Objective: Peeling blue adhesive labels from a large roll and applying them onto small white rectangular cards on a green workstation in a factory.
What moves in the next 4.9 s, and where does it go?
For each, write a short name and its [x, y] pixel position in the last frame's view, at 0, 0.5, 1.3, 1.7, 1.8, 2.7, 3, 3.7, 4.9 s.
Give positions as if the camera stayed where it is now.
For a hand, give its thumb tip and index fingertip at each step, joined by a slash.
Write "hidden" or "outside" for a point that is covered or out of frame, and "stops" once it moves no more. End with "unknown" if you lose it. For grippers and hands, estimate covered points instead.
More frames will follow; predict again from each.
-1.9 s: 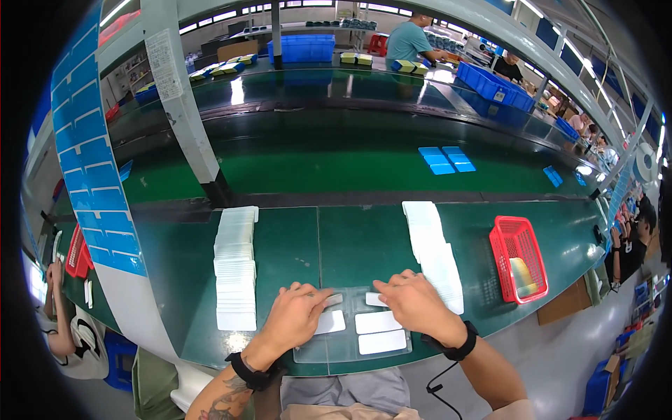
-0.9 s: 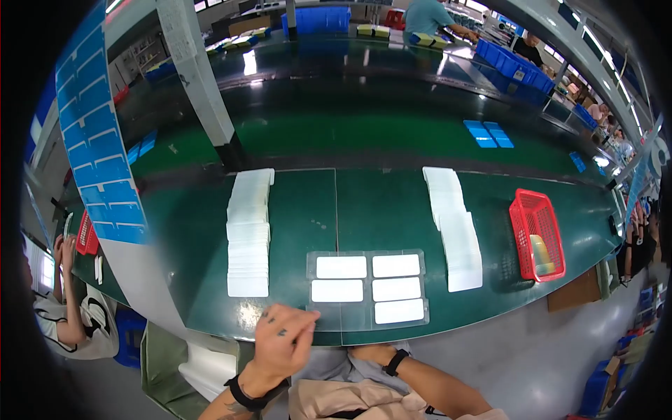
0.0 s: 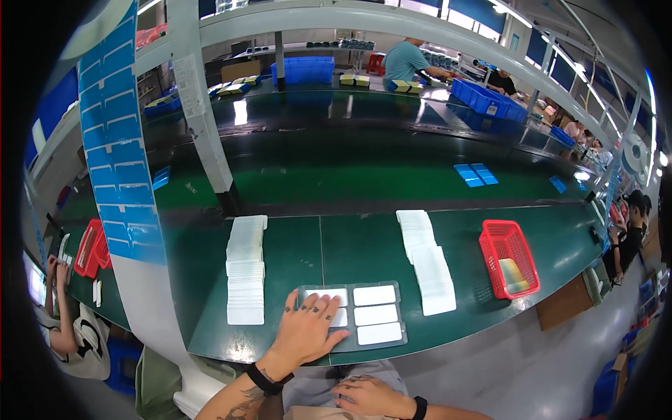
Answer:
white rectangular card: hidden [434, 304] [435, 333] [355, 352] [325, 345] [327, 336] stops
left hand: [347, 332]/[336, 302] [258, 328]/[258, 317] [260, 346]/[258, 338] [287, 351]/[286, 341] [300, 355]/[295, 343] [348, 368]/[335, 339] [331, 363]/[324, 338] [333, 324]/[330, 297] [323, 412]/[321, 399]
right hand: [340, 400]/[338, 391] [437, 307]/[444, 296] [439, 348]/[449, 331] [380, 355]/[371, 352] [348, 354]/[339, 348] [372, 367]/[379, 342] [376, 365]/[380, 338] [352, 330]/[362, 303] [430, 379]/[435, 377]

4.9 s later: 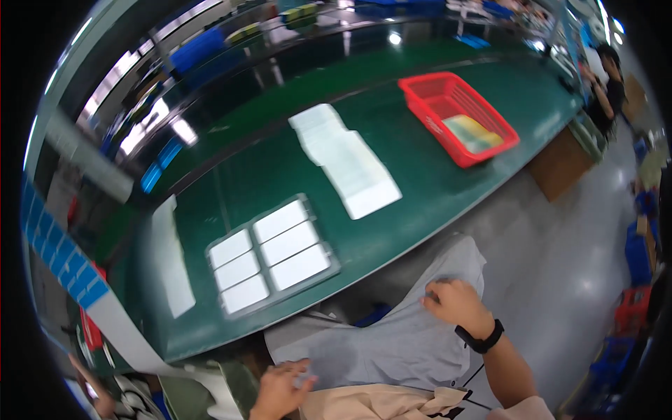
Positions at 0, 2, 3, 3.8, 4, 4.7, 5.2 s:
white rectangular card: hidden [311, 324] [442, 318] [202, 346] [190, 315] [184, 309] [184, 309]
left hand: [313, 380]/[306, 364] [313, 327]/[306, 329] [434, 319]/[432, 315] [206, 350]/[206, 343] [191, 316]/[193, 307] [191, 334]/[176, 313] [281, 340]/[257, 307]
right hand: [426, 300]/[433, 295] [481, 285]/[479, 288] [443, 307]/[439, 304] [280, 366]/[273, 383] [312, 356]/[306, 373] [322, 363]/[321, 378] [306, 321]/[303, 284]

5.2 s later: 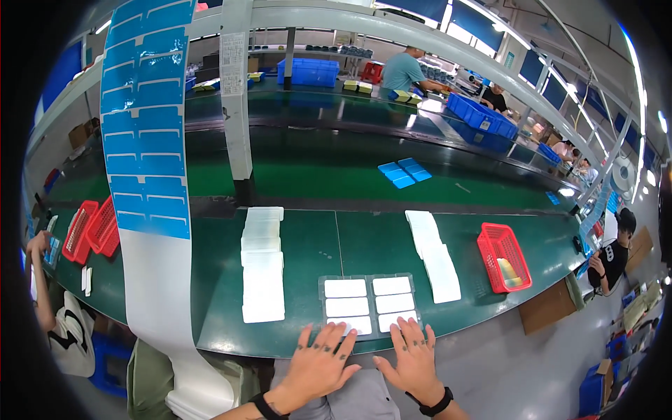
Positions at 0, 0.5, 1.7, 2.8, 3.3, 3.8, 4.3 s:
roll of blue labels with hanging backing strip: [145, 142] [145, 142] [126, 158] [160, 107] stops
blue adhesive label sheet: hidden hidden [199, 311] [343, 364] [368, 377] [365, 299] [372, 303]
left hand: [357, 366]/[352, 336] [336, 343]/[316, 311] [223, 395]/[201, 373] [302, 354]/[338, 355] [306, 337]/[330, 340] [307, 297]/[303, 283] [322, 299]/[322, 292]
right hand: [378, 357]/[392, 331] [393, 342]/[416, 314] [189, 406]/[190, 388] [395, 392]/[407, 354] [409, 367]/[400, 362] [406, 296]/[402, 294] [416, 303]/[412, 301]

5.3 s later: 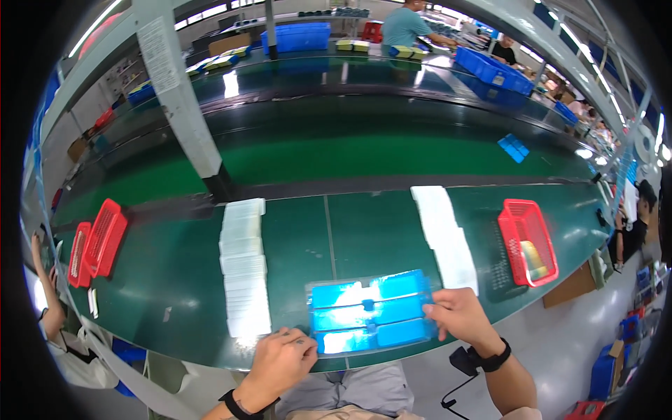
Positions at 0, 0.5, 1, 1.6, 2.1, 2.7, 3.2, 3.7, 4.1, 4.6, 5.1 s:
blue adhesive label sheet: [370, 313] [359, 311] [360, 313] [361, 309] [360, 310] [374, 299] [370, 139] [371, 124] stops
white rectangular card: hidden hidden hidden hidden hidden hidden hidden hidden hidden [246, 328] [270, 336]
white rectangular card: hidden hidden hidden hidden hidden hidden hidden hidden [461, 296] [462, 297] [445, 314]
left hand: [313, 352]/[314, 349] [311, 349]/[309, 348] [309, 348]/[309, 347] [348, 332]/[352, 313] [361, 332]/[359, 310] [332, 359]/[299, 316] [324, 356]/[297, 318] [250, 328]/[248, 308] [246, 333]/[245, 310] [241, 334]/[237, 318] [259, 324]/[273, 322]
right hand: [426, 311]/[422, 307] [421, 289]/[421, 288] [430, 328]/[430, 331] [394, 327]/[382, 308] [384, 329]/[376, 308] [417, 301]/[425, 312] [386, 72]/[398, 95] [458, 283]/[461, 271] [462, 298]/[463, 280] [461, 302]/[465, 287] [446, 301]/[432, 313]

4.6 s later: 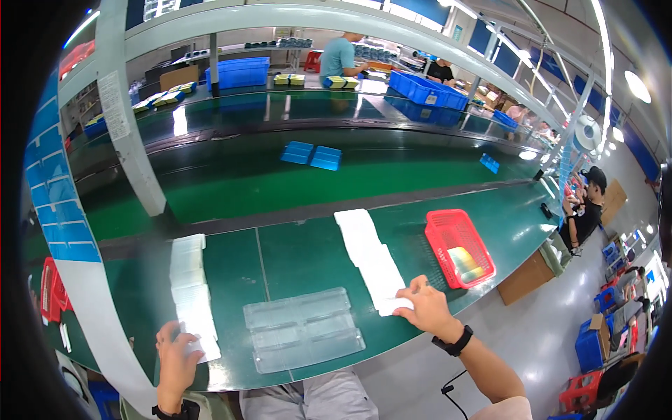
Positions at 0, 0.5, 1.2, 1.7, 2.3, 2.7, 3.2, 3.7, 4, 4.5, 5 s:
roll of blue labels with hanging backing strip: [55, 189] [55, 189] [55, 189] [55, 189] [55, 189] [55, 189] [55, 189] [55, 189] [55, 189] [55, 189] [43, 224]
white rectangular card: [202, 350] [221, 352] [289, 351] stops
white rectangular card: [396, 306] [376, 321] [333, 344] stops
left hand: [199, 356]/[193, 341] [211, 343]/[223, 341] [279, 348]/[289, 341] [284, 326]/[283, 323] [279, 318]/[282, 305] [282, 336]/[279, 318] [310, 387]/[294, 358] [309, 382]/[296, 354] [308, 372]/[291, 336] [103, 350]/[79, 338] outside/[132, 415]
right hand: [397, 310]/[399, 296] [378, 310]/[366, 322] [342, 336]/[330, 331] [327, 314]/[331, 315] [324, 303]/[324, 293] [325, 336]/[326, 313] [337, 382]/[338, 350] [331, 368]/[335, 334] [332, 357]/[338, 327] [379, 378]/[378, 375] outside

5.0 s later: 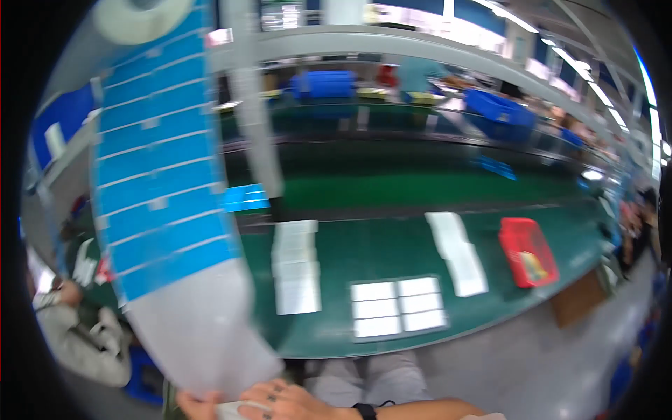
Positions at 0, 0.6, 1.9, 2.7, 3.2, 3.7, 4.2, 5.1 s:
roll of blue labels with hanging backing strip: [163, 178] [208, 181] [203, 147] [186, 177] [201, 152] stops
blue adhesive label sheet: hidden [242, 287] [257, 335] [449, 336] [387, 359] [402, 369] [416, 304] [414, 306]
left hand: [215, 389]/[194, 373] [285, 415]/[271, 405] [273, 399]/[250, 368] [213, 359]/[193, 347] [331, 364]/[375, 351] [325, 351]/[354, 344] [355, 297]/[356, 293] [363, 299]/[363, 294]
right hand: outside/[242, 408] [221, 377]/[199, 332] [260, 386]/[245, 370] [501, 342]/[489, 335] outside/[373, 404] [446, 374]/[440, 364] [451, 292]/[446, 290] [449, 296]/[445, 294]

